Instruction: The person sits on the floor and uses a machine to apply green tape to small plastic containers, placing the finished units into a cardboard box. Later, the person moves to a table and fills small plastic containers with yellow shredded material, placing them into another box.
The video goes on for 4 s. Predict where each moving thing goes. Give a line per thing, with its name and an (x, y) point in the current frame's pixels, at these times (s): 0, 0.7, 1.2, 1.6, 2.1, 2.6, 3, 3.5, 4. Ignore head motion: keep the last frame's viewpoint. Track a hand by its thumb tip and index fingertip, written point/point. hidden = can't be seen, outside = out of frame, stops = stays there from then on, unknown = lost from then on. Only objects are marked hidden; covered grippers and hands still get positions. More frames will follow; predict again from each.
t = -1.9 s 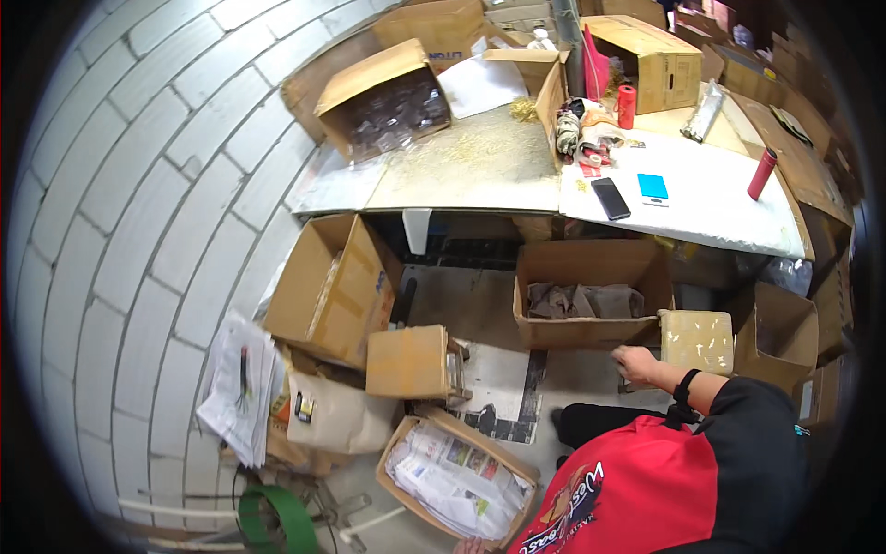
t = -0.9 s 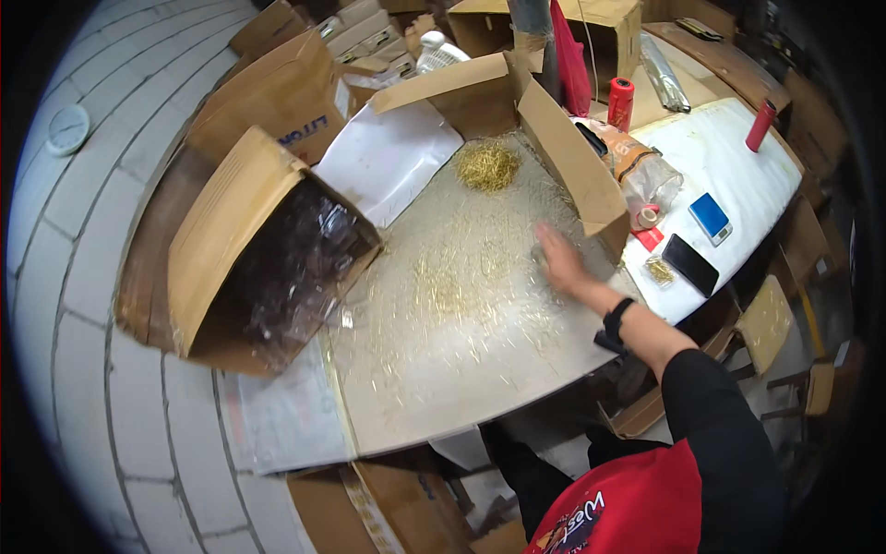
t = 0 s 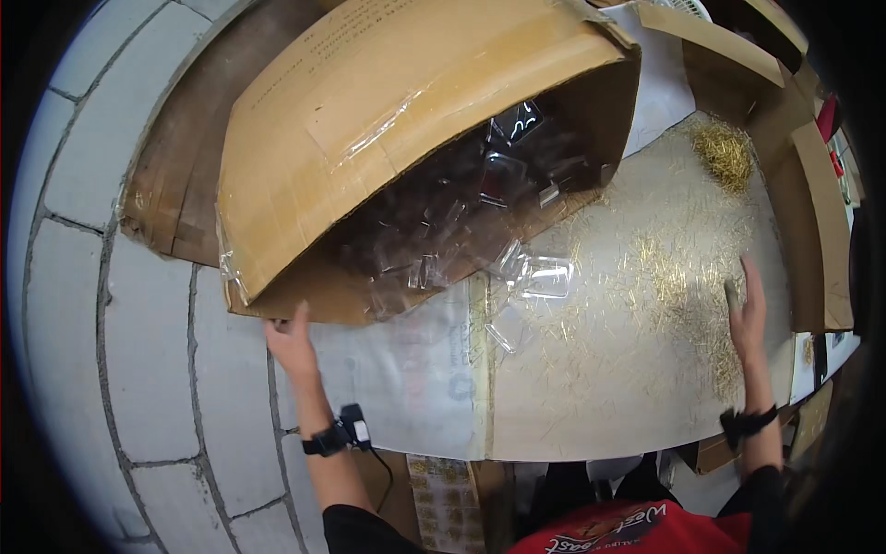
large cardboard box of clear plastic containers: (422, 159) (421, 219) (413, 218) (416, 207) stops
small clear plastic container: hidden hidden (521, 340) (523, 342) (570, 467) (591, 505) (580, 472) (604, 468) (597, 468)
left hand: (303, 309)/(276, 302) (316, 373)/(286, 356) (285, 351)/(281, 340) (316, 363)/(312, 351) (542, 474)/(571, 448) (581, 493)/(594, 480) (567, 462)/(577, 456) (588, 450)/(602, 445) (584, 450)/(599, 447)
right hand: (728, 283)/(742, 252) (680, 141)/(668, 126) (603, 109)/(608, 101) (533, 363)/(529, 356) (596, 481)/(586, 483) (630, 503)/(619, 505) (678, 383)/(701, 356) (623, 417)/(644, 392) (614, 443)/(632, 421)

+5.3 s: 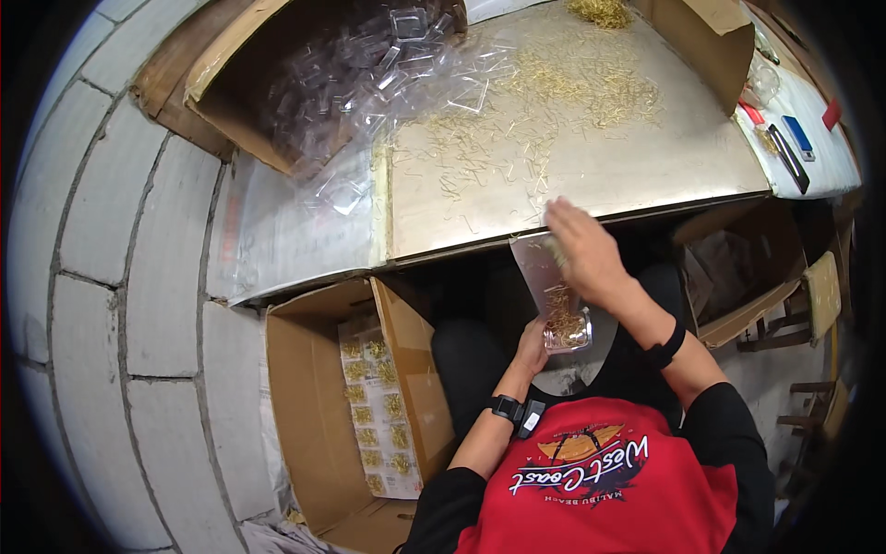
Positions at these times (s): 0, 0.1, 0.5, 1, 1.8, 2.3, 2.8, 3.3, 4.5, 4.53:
small clear plastic container: (566, 330) (563, 332) (562, 336) (559, 342) (544, 341) (525, 322) (530, 323) (548, 328) (538, 334) (538, 334)
left hand: (545, 311)/(561, 309) (543, 311)/(560, 307) (545, 315)/(561, 315) (541, 321)/(559, 322) (517, 309)/(540, 313) (496, 299)/(518, 295) (499, 308)/(520, 295) (523, 307)/(539, 302) (508, 303)/(544, 306) (506, 302)/(542, 303)
right hand: (553, 237)/(555, 211) (558, 233)/(559, 208) (568, 220)/(566, 195) (572, 227)/(565, 200) (537, 315)/(529, 305) (532, 348)/(525, 304) (557, 304)/(548, 273) (550, 300)/(543, 287) (550, 311)/(549, 303) (552, 311)/(551, 304)

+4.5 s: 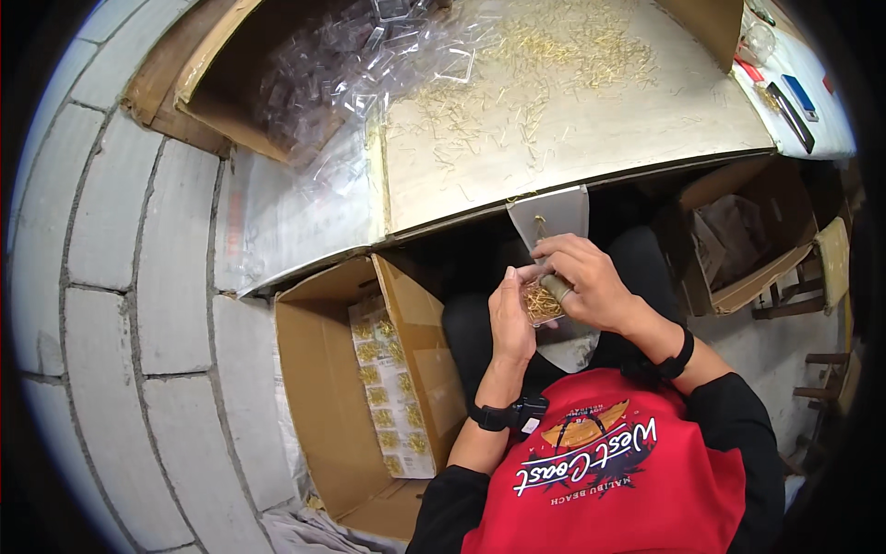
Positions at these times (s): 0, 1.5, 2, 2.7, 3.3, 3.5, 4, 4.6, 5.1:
small clear plastic container: (543, 301) (526, 286) (526, 283) (538, 285) (539, 288) (539, 286) (537, 293) (528, 275) (415, 308)
left hand: (508, 269)/(546, 269) (490, 275)/(513, 264) (487, 270)/(511, 261) (529, 280)/(526, 263) (509, 277)/(526, 263) (509, 274)/(526, 262) (516, 278)/(530, 268) (495, 259)/(514, 249) (372, 295)/(399, 288)
right hand: (555, 276)/(553, 268) (542, 317)/(527, 277) (563, 274)/(554, 243) (572, 268)/(578, 224) (553, 325)/(541, 279) (565, 321)/(562, 285) (561, 304)/(559, 290) (554, 321)/(538, 277) (543, 290)/(518, 264)

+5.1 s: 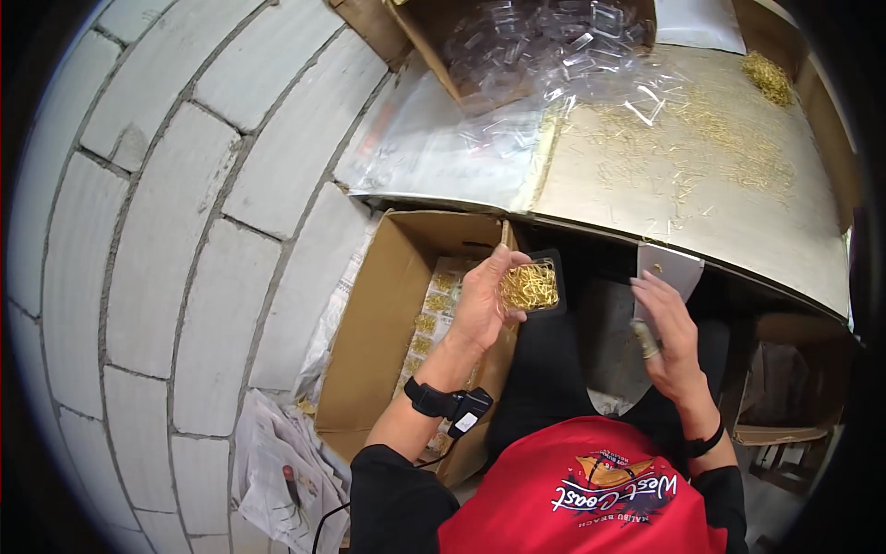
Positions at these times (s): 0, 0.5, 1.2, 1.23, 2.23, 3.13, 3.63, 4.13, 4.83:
small clear plastic container: (532, 284) (372, 305) (401, 443) (403, 444) hidden hidden hidden hidden hidden
left hand: (504, 253)/(526, 260) (346, 295)/(366, 290) (407, 431)/(411, 434) (408, 434)/(410, 436) (511, 246)/(513, 241) (716, 385)/(713, 373) (696, 391)/(692, 379) (693, 399)/(689, 384) (689, 387)/(684, 378)
right hand: (641, 324)/(637, 291) (616, 334)/(600, 314) (593, 357)/(578, 343) (595, 359)/(581, 344) (694, 541)/(707, 531) outside outside outside outside

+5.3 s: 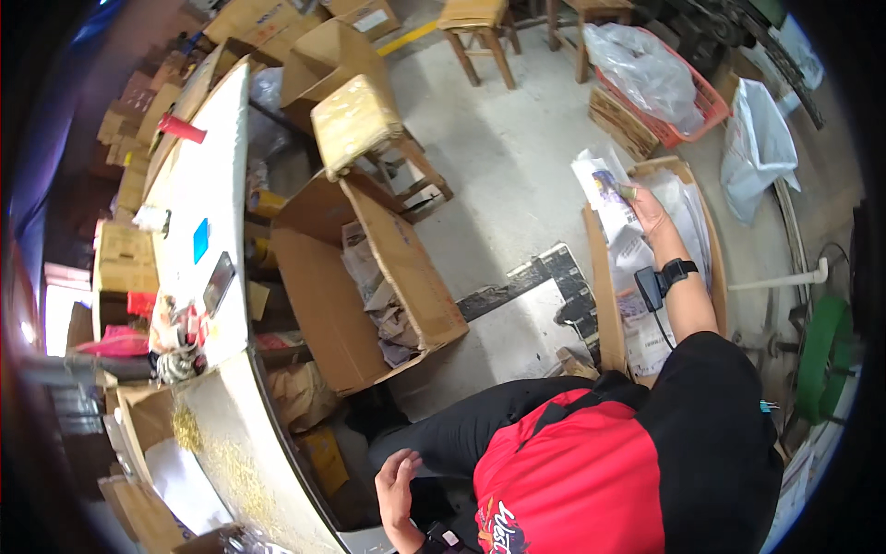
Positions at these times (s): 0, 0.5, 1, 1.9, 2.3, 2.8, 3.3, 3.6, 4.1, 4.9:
newspaper sheet: (613, 208) (379, 522) outside outside outside outside outside outside stops
left hand: (406, 461)/(409, 451) (397, 451)/(345, 420) outside outside outside outside outside (547, 550)/outside (550, 529)/(517, 548) (605, 553)/(611, 552)
right hand: (612, 191)/(601, 189) (387, 426)/(389, 425) (359, 515)/(358, 512) outside outside outside outside outside outside (408, 551)/outside

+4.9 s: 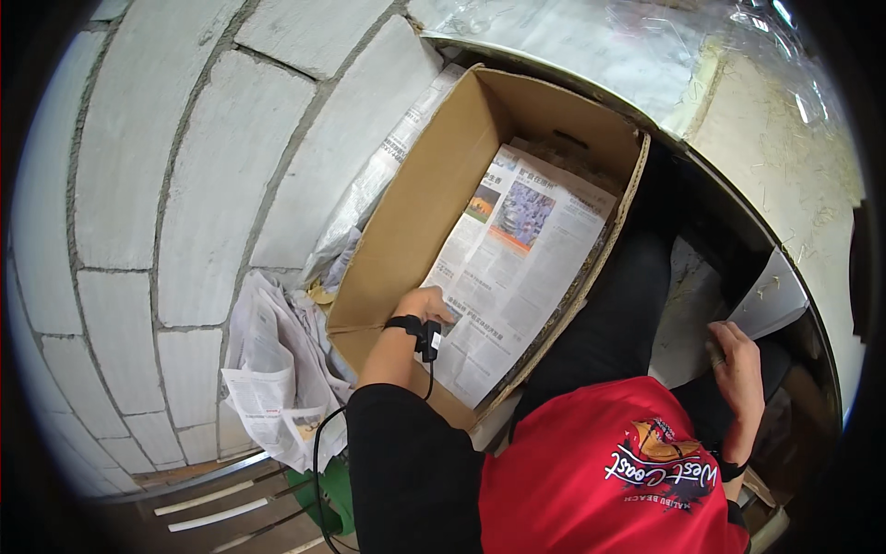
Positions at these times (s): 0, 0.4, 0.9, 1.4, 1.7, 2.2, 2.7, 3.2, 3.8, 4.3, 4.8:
newspaper sheet: (509, 270) (511, 262) (521, 256) stops
small clear plastic container: hidden hidden hidden hidden (774, 77) (774, 76) (663, 268) (694, 338) stops
left hand: (451, 322)/(440, 315) (489, 324)/(478, 310) (490, 338)/(473, 337) (712, 165)/(709, 139) (782, 121)/(771, 96) (767, 86)/(762, 82) (658, 253)/(658, 241) (696, 308)/(702, 314) (705, 299)/(710, 315) stops
right hand: (716, 349)/(715, 327) (707, 350)/(706, 330) (723, 347)/(724, 328) (817, 322)/(826, 312) (807, 374)/(819, 362) (797, 381)/(807, 370) (829, 294)/(836, 284) (817, 206)/(821, 194) (777, 277)/(791, 254) (798, 243)/(819, 230) (821, 278)/(827, 263)

